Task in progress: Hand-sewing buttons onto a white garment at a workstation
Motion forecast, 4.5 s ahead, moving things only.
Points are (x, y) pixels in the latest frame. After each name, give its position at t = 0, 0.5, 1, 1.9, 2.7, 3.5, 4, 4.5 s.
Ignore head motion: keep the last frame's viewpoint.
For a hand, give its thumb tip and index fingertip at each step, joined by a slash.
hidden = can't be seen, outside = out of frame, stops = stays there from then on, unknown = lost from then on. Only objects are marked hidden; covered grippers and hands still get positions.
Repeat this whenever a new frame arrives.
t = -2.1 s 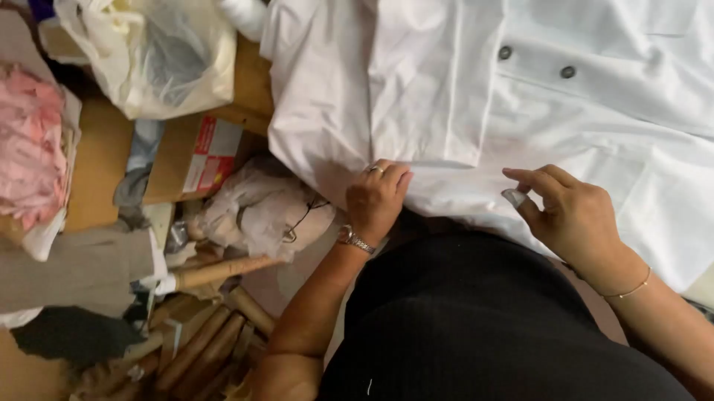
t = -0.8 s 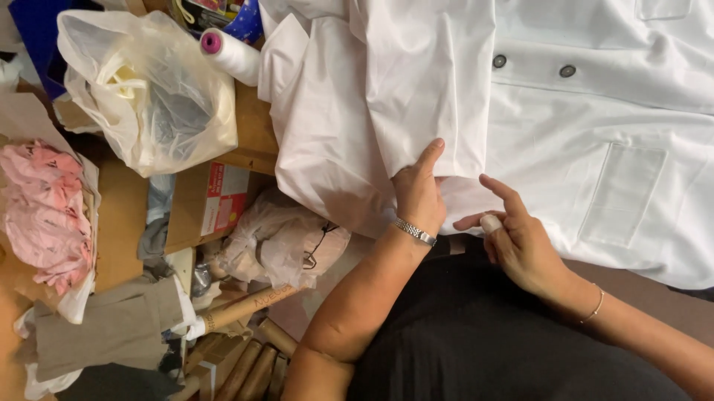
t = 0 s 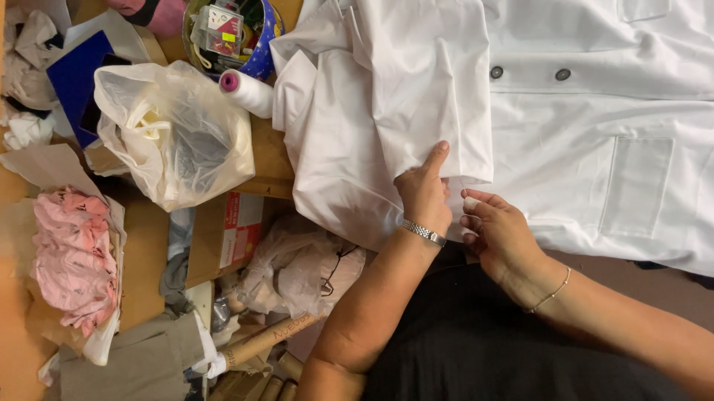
white jacket: (485, 100) (487, 98) (481, 97) (479, 98) (477, 97) (334, 173) (324, 201) (455, 118)
small dark button: hidden hidden hidden hidden hidden (632, 16) (580, 32) hidden
left hand: (446, 146)/(440, 168) (454, 139)/(452, 169) (451, 131)/(452, 154) (443, 130)/(445, 155) (450, 138)/(439, 141) (315, 239)/(299, 223) (297, 266)/(291, 267) (416, 146)/(398, 135)
right hand: (466, 203)/(464, 196) (453, 168)/(456, 161) (451, 154)/(456, 151) (447, 152)/(452, 149) (445, 152)/(452, 146) (515, 165)/(499, 156) (585, 39)/(576, 36) unknown

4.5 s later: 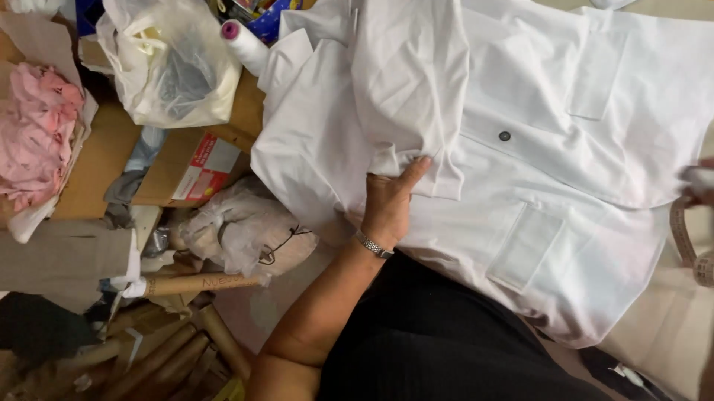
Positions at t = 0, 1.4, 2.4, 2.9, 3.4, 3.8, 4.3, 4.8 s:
white jacket: (469, 150) (468, 125) (464, 132) (461, 134) (463, 136) stops
small dark button: hidden (447, 147) (419, 150) (425, 168) (426, 168) (421, 174) stops
threaded sewing needle: hidden (481, 143) (448, 148) hidden hidden hidden hidden hidden
left hand: (425, 160)/(413, 144) (454, 161)/(449, 152) (436, 165)/(427, 172) (434, 174)/(428, 186) (434, 185)/(428, 178) (433, 181)/(436, 178) (432, 180)/(430, 177) (439, 180)/(427, 165)

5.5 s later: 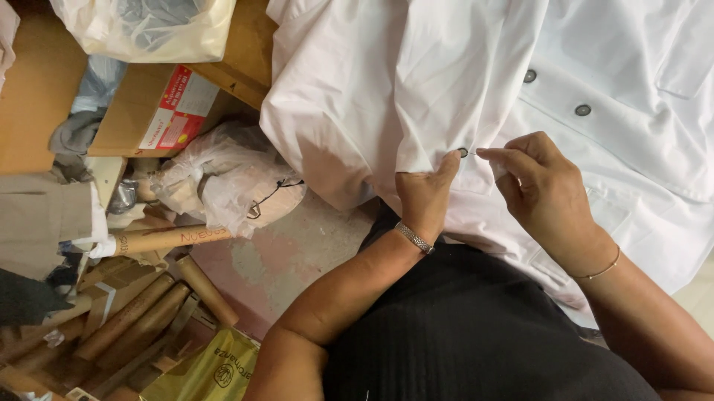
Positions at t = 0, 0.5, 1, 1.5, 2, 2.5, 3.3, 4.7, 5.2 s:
white jacket: (508, 106) (506, 106) (505, 107) (511, 95) (525, 98) (523, 94) (520, 100) stops
small dark button: (462, 153) (460, 152) (461, 154) (471, 131) (497, 133) (483, 152) (486, 168) (490, 164) (496, 168)
threaded sewing needle: (474, 153) (473, 159) (466, 158) hidden hidden hidden hidden (612, 221) hidden
left hand: (460, 149)/(445, 151) (454, 153)/(455, 165) (457, 159)/(443, 147) (468, 142)/(455, 140) (497, 134)/(487, 131) (483, 149)/(470, 146) (488, 163)/(473, 163) (487, 162)/(485, 160) (493, 167)/(491, 166)
right hand: (499, 163)/(482, 155) (488, 162)/(500, 157) (479, 159)/(478, 156) (456, 225)/(454, 220) (490, 161)/(473, 179) (476, 138)/(465, 152) (495, 172)/(491, 160) (633, 221)/(626, 223) (537, 216)/(528, 215)

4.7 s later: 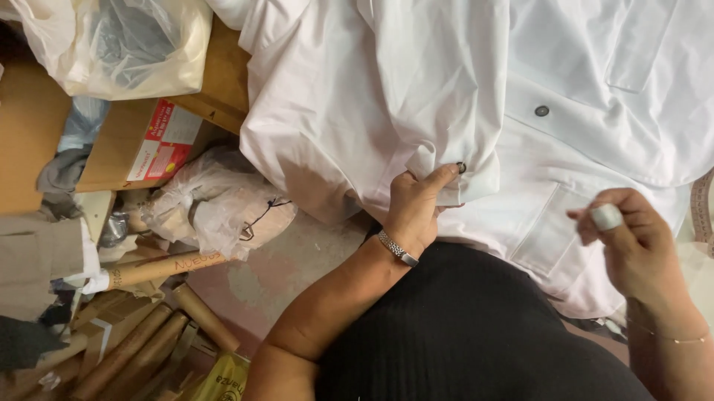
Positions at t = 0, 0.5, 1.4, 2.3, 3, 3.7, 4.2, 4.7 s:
threaded sewing needle: (580, 212) hidden hidden hidden hidden hidden (450, 175) (449, 173)
left hand: (457, 166)/(456, 164) (464, 170)/(463, 169) (458, 167)/(448, 160) (459, 167)/(452, 164) (457, 167)/(450, 163) (459, 168)/(450, 162) (450, 167)/(424, 187) (444, 169)/(437, 182)
right hand: (598, 210)/(593, 212) (511, 213)/(503, 213) (464, 182)/(469, 180) (471, 170)/(470, 173) (470, 171)/(470, 178) (465, 175)/(484, 157) (468, 169)/(454, 167) unknown

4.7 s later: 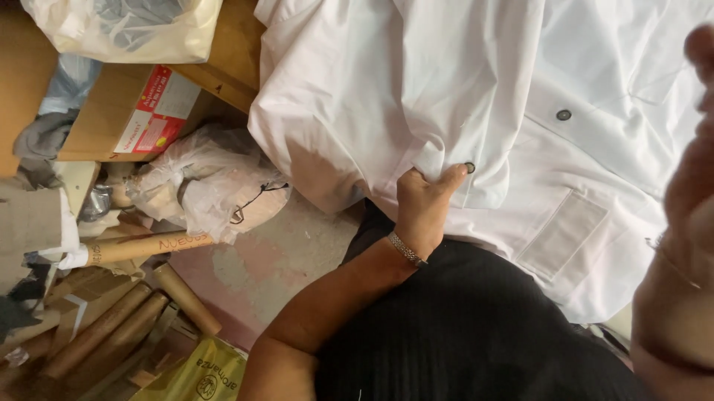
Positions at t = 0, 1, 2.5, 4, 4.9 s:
threaded sewing needle: (473, 171) (470, 166) hidden (616, 214) hidden

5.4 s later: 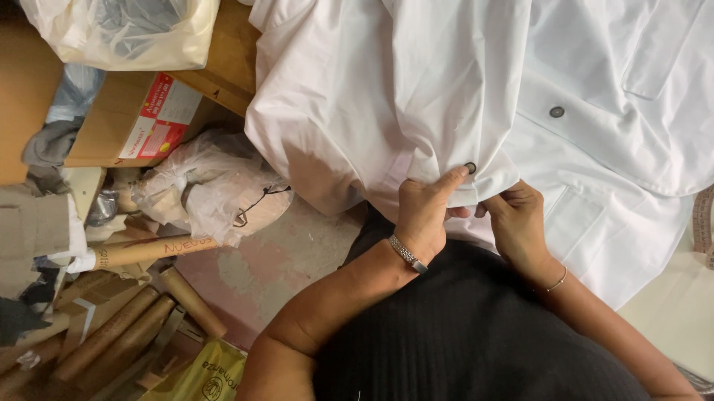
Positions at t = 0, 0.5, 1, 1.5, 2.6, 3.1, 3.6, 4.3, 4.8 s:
left hand: (469, 168)/(462, 173) (471, 169)/(465, 168) (471, 168)/(465, 168) (473, 169)/(469, 171) (474, 171)/(468, 176) (475, 172)/(469, 172) (472, 170)/(464, 181) (469, 169)/(457, 181) (459, 167)/(443, 189)
right hand: (477, 185)/(477, 199) (480, 175)/(482, 175) (479, 175)/(481, 170) (478, 176)/(480, 170) (491, 171)/(486, 184) (478, 177)/(503, 174) (514, 175)/(517, 165) (516, 153)/(507, 151) (596, 143)/(574, 155)

